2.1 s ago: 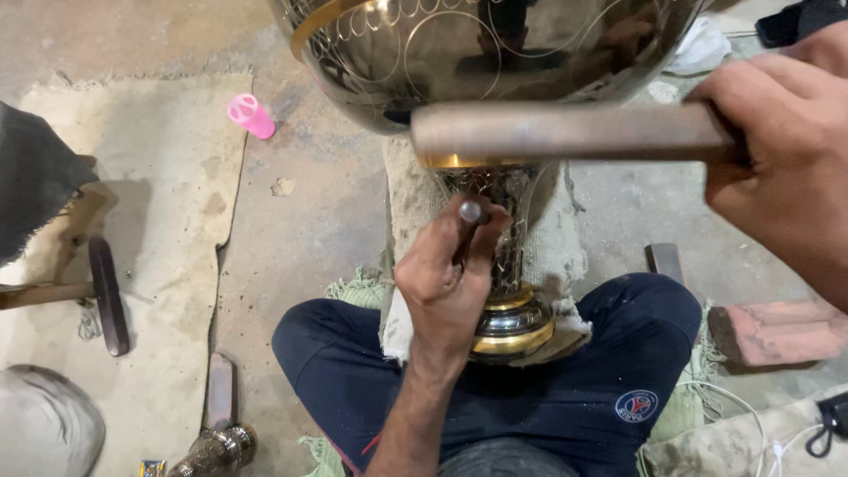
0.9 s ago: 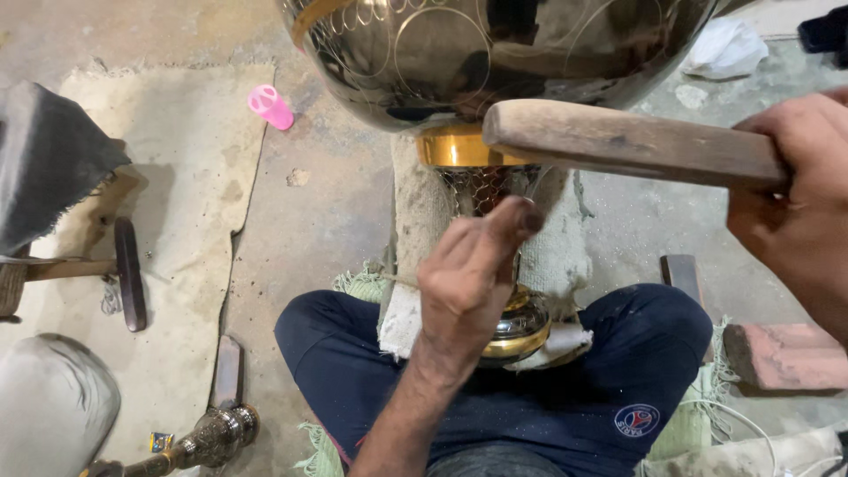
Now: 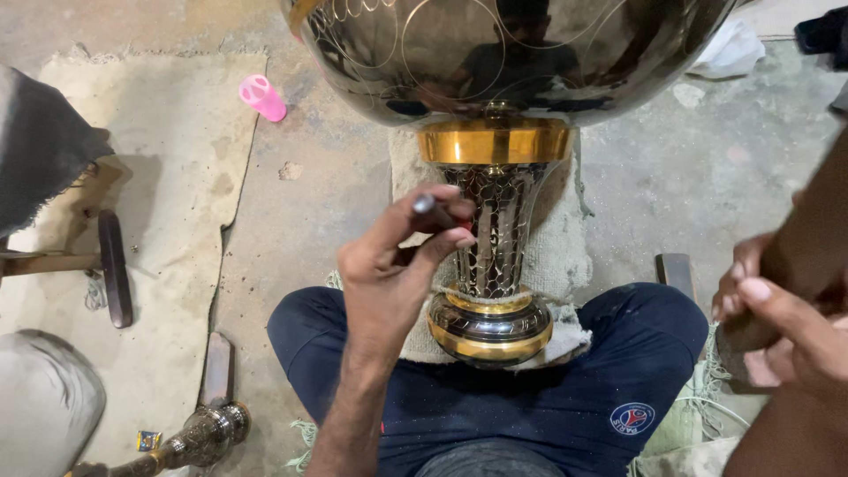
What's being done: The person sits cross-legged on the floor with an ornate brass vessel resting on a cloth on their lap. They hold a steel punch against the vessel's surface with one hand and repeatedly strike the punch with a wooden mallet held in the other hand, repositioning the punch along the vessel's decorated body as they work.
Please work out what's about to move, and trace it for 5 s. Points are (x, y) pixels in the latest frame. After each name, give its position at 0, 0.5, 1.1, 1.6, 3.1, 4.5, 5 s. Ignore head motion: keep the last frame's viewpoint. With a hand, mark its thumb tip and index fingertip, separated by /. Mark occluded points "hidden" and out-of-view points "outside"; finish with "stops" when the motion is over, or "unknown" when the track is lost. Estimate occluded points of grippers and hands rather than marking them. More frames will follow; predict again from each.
steel punch: (439, 215) (494, 240) (536, 237) (541, 253) (528, 248) (502, 257) (492, 255)
wooden mallet stick: (802, 252) (842, 285) (679, 225) (700, 204) (697, 188) (642, 208) (597, 174)
left hand: (461, 232)/(451, 195) (514, 258)/(516, 222) (525, 251)/(540, 225) (522, 247)/(548, 237) (518, 268)/(524, 231) (515, 272)/(516, 238) (501, 267)/(502, 237)
right hand: (740, 290)/(740, 271) (782, 334)/(786, 320) (768, 294)/(750, 225) (774, 281)/(747, 196) (719, 268)/(699, 200) (767, 240)/(716, 191) (725, 267)/(693, 217)

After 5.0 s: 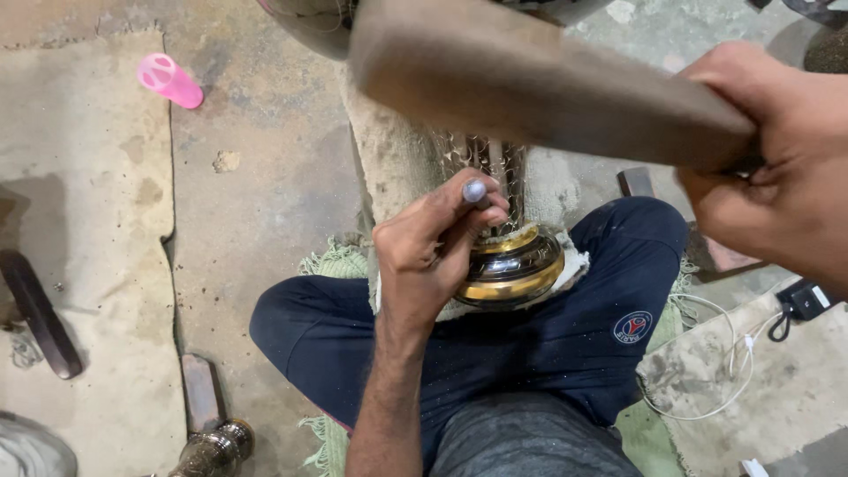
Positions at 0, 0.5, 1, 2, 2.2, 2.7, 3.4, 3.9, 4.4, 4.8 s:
steel punch: (474, 197) (479, 201) hidden hidden hidden (486, 196) (499, 196) (509, 196) (483, 204) hidden
wooden mallet stick: (563, 93) (569, 153) (541, 170) (557, 163) (556, 162) (609, 95) (570, 169) (684, 150) (579, 143) (541, 184)
left hand: (485, 209)/(482, 176) (483, 210)/(487, 188) (486, 203)/(496, 193) (493, 212)/(498, 184) (490, 210)/(497, 193) (487, 219)/(484, 180) (476, 217)/(488, 204) (504, 224)/(508, 182) (496, 217)/(493, 182) (492, 216)/(489, 195)
right hand: (697, 159)/(662, 116) (681, 169)/(641, 127) (691, 158)/(652, 130) (676, 180)/(630, 140) (668, 174)/(636, 141) (644, 155)/(641, 141) (636, 135)/(619, 128) (669, 186)/(668, 153) (657, 182)/(616, 117) (649, 190)/(620, 125)

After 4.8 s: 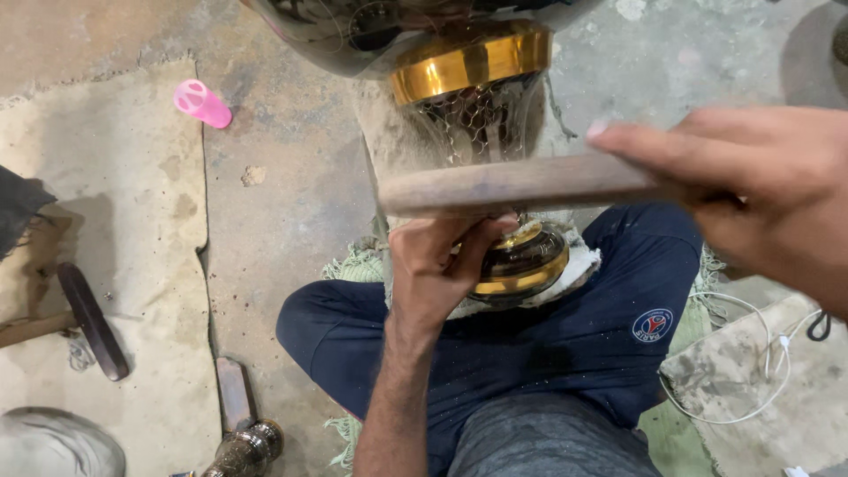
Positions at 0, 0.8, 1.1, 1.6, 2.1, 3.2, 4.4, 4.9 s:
steel punch: hidden hidden hidden (501, 211) (486, 207) (523, 191) (541, 197) (546, 201)
wooden mallet stick: (550, 183) (539, 187) (547, 185) (561, 174) (637, 183) (642, 170) (741, 142) (691, 148)
left hand: (504, 217)/(500, 196) (491, 223)/(502, 212) (498, 229)/(500, 216) (505, 227)/(504, 208) (495, 227)/(506, 205) (531, 207)/(544, 177) (531, 218)/(539, 177) (518, 220)/(542, 182)
right hand: (660, 185)/(626, 121) (682, 189)/(609, 122) (687, 205)/(591, 131) (704, 200)/(635, 134) (729, 220)/(701, 158) (635, 253)/(630, 227) (684, 211)/(691, 197) (672, 193)/(679, 194)

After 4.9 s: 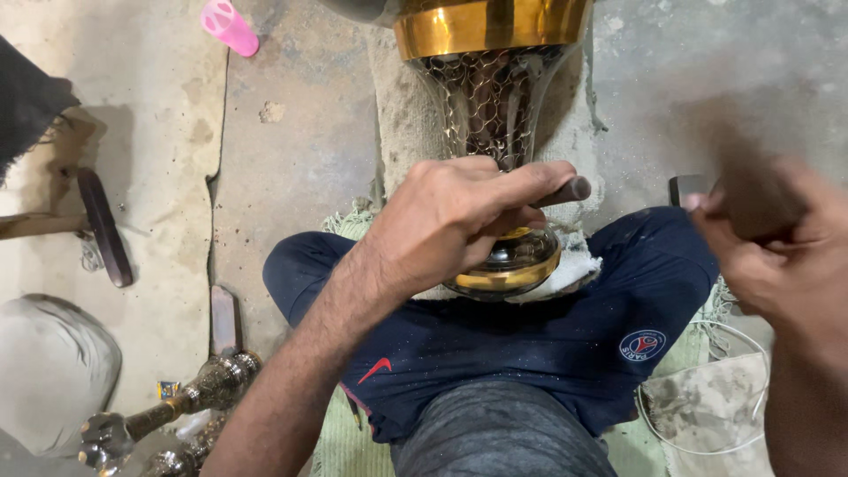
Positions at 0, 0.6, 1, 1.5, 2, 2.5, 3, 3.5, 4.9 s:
steel punch: (559, 195) (565, 199) (571, 204) (578, 217) (568, 193) (543, 187) (547, 190) (550, 191) (565, 215)
wooden mallet stick: (739, 166) (794, 159) (808, 189) (706, 227) (641, 164) (718, 173) (722, 142) (624, 161) (668, 230)
left hand: (525, 210)/(559, 174) (532, 202)/(578, 179) (550, 220)/(586, 185) (554, 236)/(590, 196) (540, 201)/(569, 171) (521, 211)/(529, 190) (524, 212)/(543, 171) (522, 209)/(545, 176) (538, 225)/(574, 207)
right hand: (704, 211)/(711, 214) (714, 226)/(717, 214) (717, 237)/(720, 214) (698, 240)/(703, 241) (655, 227)/(667, 200) (669, 197)/(666, 182) (647, 202)/(655, 190) (651, 193)/(663, 184) (649, 231)/(661, 220)

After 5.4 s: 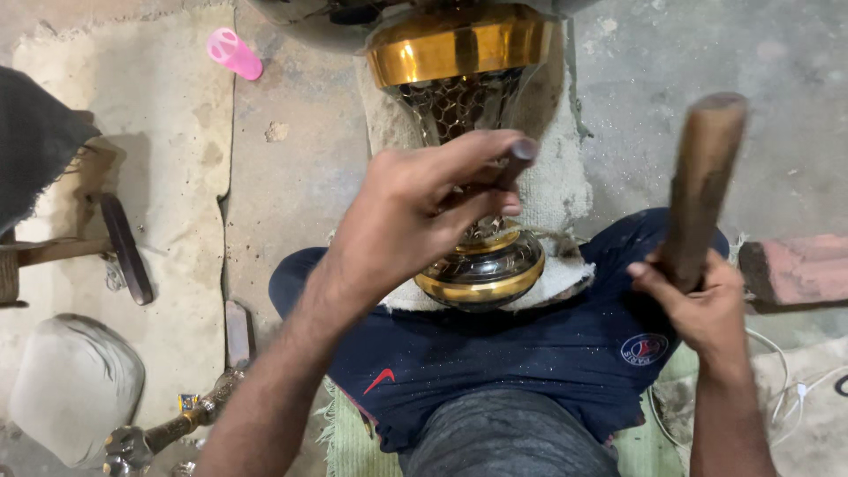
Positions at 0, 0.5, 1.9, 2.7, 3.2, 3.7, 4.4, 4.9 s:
steel punch: (511, 167) (572, 195) (568, 200) (567, 207) (566, 215) (569, 223) (577, 228) (576, 239)
wooden mallet stick: (698, 196) (638, 244) (757, 220) (737, 224) (631, 223) (625, 243) (715, 246) (721, 273)
left hand: (503, 191)/(522, 150) (534, 194)/(590, 180) (543, 208)/(574, 183) (546, 220)/(575, 195) (543, 231)/(575, 201) (547, 229)/(596, 209) (558, 240)/(592, 214) (557, 244)/(590, 225)
right hand: (633, 267)/(651, 260) (597, 324)/(599, 302) (629, 302)/(640, 283) (610, 291)/(633, 289) (613, 280)/(633, 272) (607, 284)/(616, 260) (611, 304)/(632, 295) (598, 313)/(614, 312)

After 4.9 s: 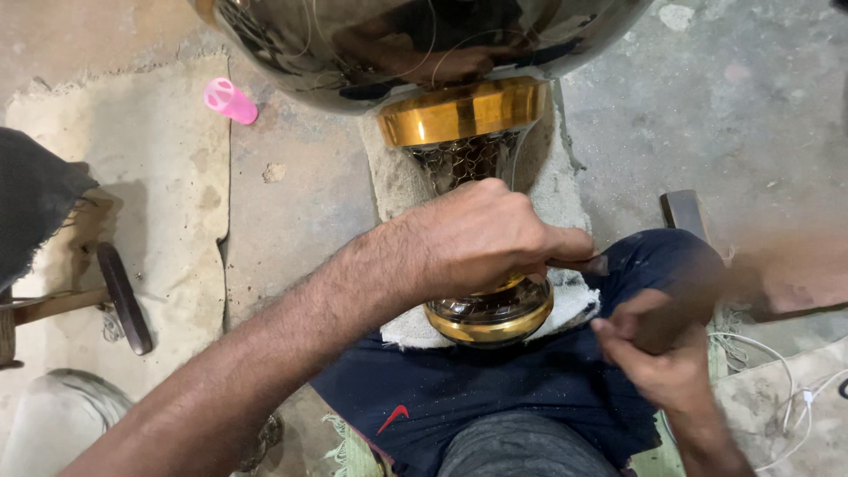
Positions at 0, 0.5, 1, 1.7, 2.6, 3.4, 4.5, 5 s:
steel punch: (575, 264) (574, 270) (568, 273) (570, 265) (440, 178) (377, 200) (395, 203) (384, 181)
wooden mallet stick: (716, 285) (677, 290) (630, 296) (626, 289) (774, 166) hidden hidden hidden
left hand: (558, 269)/(588, 249) (553, 282)/(593, 259) (546, 281)/(584, 259) (552, 261)/(583, 254) (459, 197)/(450, 158) (400, 202)/(377, 182) (419, 205)/(391, 184) (406, 190)/(381, 161)
right hand: (601, 331)/(616, 329) (603, 321)/(624, 319) (607, 326)/(613, 315) (590, 333)/(605, 329) (713, 267)/(722, 243) (776, 91)/(792, 51) (798, 88)/(812, 38) (812, 87)/(820, 34)

